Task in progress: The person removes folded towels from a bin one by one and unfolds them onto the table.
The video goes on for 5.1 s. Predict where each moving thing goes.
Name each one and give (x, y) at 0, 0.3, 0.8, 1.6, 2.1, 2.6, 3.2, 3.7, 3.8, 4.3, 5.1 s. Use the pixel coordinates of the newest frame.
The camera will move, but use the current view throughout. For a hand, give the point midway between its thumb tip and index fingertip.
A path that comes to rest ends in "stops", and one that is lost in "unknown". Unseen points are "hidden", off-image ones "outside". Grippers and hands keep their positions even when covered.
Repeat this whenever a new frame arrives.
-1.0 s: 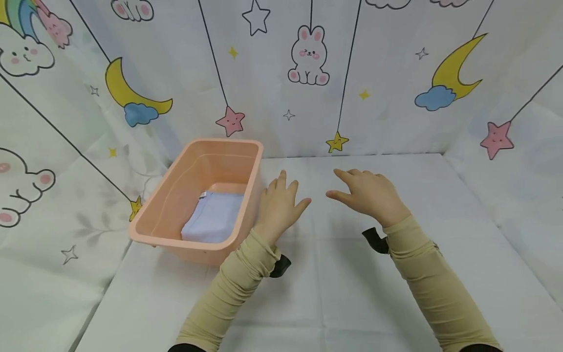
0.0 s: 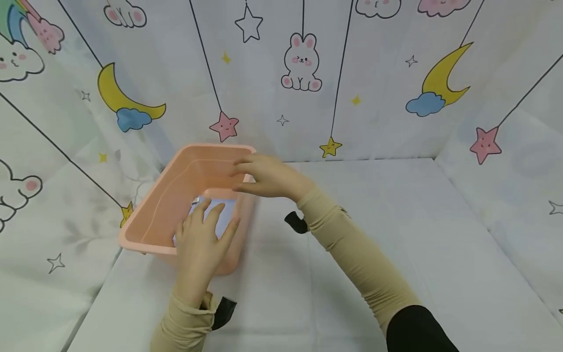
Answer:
light blue towel: (216, 213) (216, 213) (216, 213) (216, 213) (216, 213) (202, 215) (206, 218) (210, 217) (212, 218) (222, 203) (200, 162)
left hand: (231, 214) (216, 230) (208, 250) (209, 255) (210, 256) (211, 256) (218, 258) (220, 256) (222, 257) (222, 257) (214, 258)
right hand: (233, 182) (208, 178) (202, 173) (193, 182) (193, 194) (212, 221) (217, 217) (213, 215) (212, 214) (194, 194) (185, 155)

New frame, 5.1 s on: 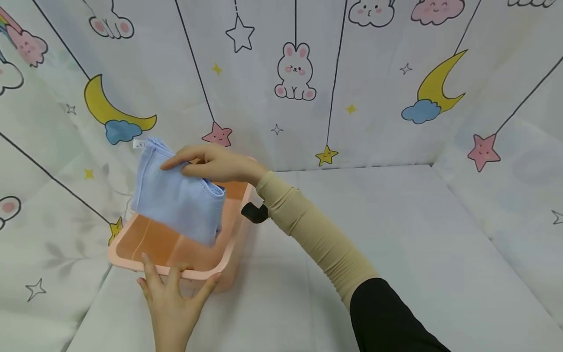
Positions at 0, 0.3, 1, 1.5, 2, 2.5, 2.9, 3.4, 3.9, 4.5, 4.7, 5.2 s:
light blue towel: (178, 195) (182, 189) (206, 177) (217, 187) (272, 194) (320, 204) (337, 214) (337, 221) stops
left hand: (206, 278) (201, 277) (191, 262) (210, 238) (246, 213) (294, 203) (315, 209) (318, 217) (318, 220) (363, 255) (361, 243) (316, 211)
right hand: (174, 170) (190, 164) (226, 157) (252, 160) (301, 164) (352, 185) (363, 202) (358, 212) (358, 214) (366, 212) (366, 210) (355, 219)

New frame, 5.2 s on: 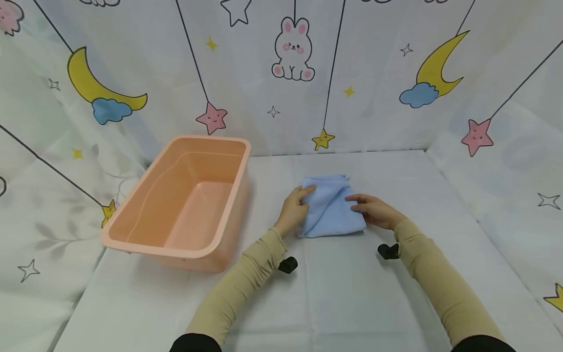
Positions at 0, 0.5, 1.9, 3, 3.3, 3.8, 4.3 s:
left hand: (312, 196) (289, 195) (271, 226) (280, 192) (282, 187) (282, 176) (282, 188)
right hand: (351, 204) (352, 205) (378, 203) (368, 183) (362, 183) (371, 177) (381, 180)

